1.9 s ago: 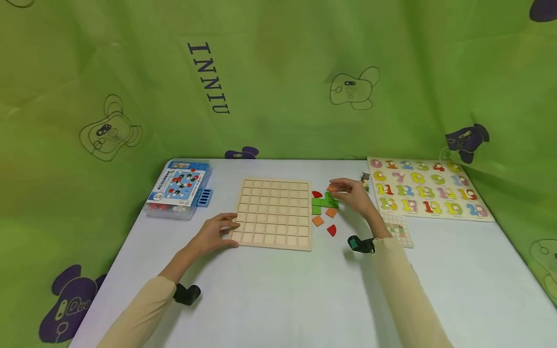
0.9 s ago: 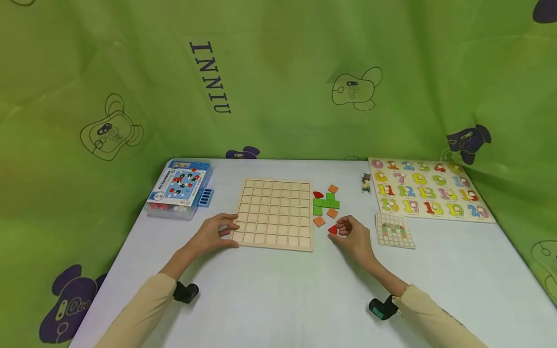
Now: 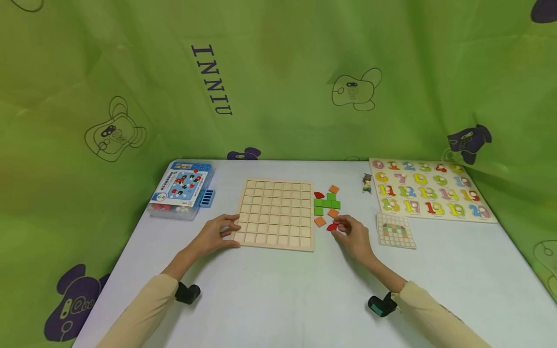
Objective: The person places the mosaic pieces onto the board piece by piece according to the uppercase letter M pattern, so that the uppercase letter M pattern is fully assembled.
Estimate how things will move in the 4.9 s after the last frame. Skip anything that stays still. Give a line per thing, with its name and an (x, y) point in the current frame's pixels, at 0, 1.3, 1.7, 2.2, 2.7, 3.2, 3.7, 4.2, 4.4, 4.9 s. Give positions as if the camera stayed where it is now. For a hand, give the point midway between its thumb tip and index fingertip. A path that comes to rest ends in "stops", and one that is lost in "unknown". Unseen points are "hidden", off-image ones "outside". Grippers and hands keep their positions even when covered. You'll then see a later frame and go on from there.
red quarter-circle tile: (332, 227) (322, 211) (296, 202) (274, 199) (266, 197) (263, 196) (260, 195) stops
right hand: (333, 227) (324, 209) (298, 201) (275, 199) (266, 197) (261, 195) (260, 194) stops

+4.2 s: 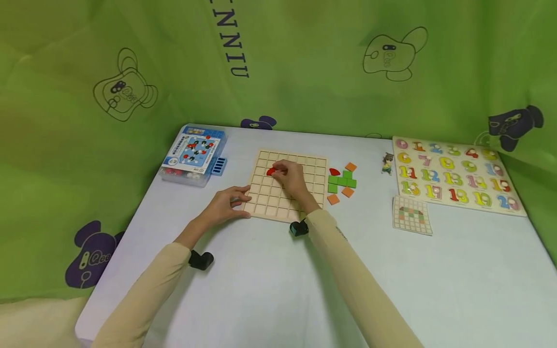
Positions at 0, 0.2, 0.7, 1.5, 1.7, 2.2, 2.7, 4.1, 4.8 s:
green square tile: (352, 183) (352, 183) (352, 183) (352, 183) (352, 183) (352, 183) (352, 183) (337, 179) (302, 176)
right hand: (271, 170) (270, 170) (269, 171) (276, 170) (287, 172) (335, 182) (359, 184) (342, 179) (306, 175)

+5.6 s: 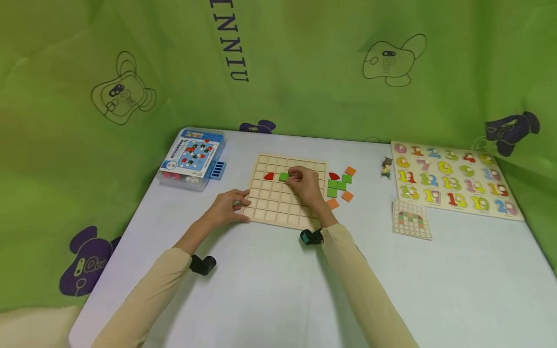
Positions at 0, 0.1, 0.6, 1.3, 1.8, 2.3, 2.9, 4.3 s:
right hand: (286, 176) (285, 176) (283, 176) (282, 174) (290, 174) (324, 179) (361, 182) (346, 190)

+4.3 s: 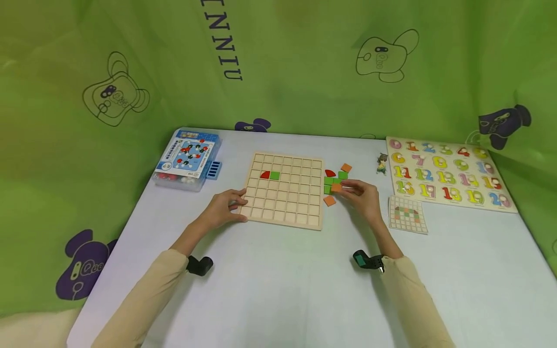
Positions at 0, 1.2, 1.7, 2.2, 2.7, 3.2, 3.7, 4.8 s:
orange square tile: (337, 188) (300, 177) (292, 176) (287, 176) stops
right hand: (342, 187) (303, 176) (293, 175) (289, 175) (290, 174) (290, 174) (314, 173) (350, 176)

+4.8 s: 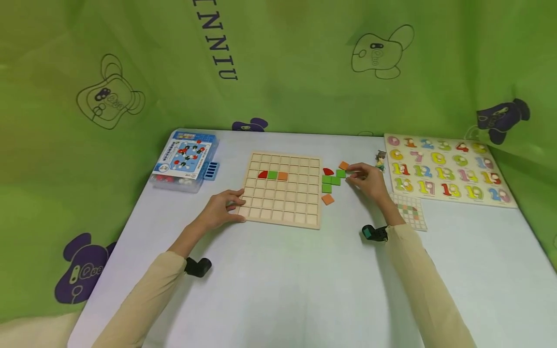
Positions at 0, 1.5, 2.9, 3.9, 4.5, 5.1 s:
green square tile: (341, 173) (355, 182) (323, 179) (296, 177) stops
right hand: (348, 174) (358, 183) (327, 180) (298, 177) stops

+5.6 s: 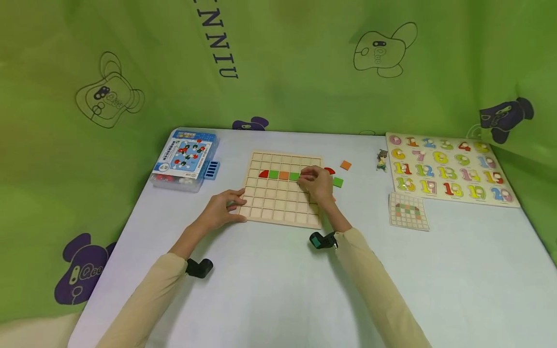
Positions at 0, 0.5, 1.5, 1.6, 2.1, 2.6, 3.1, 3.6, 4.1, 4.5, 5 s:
red quarter-circle tile: (330, 170) (329, 170) (328, 171) (328, 171) (336, 174) (351, 175) (338, 176) (317, 174) (308, 176) (305, 178) (304, 178)
right hand: (299, 176) (314, 171) (330, 171) (329, 171) (338, 175) (352, 176) (339, 178) (316, 176) (308, 176) stops

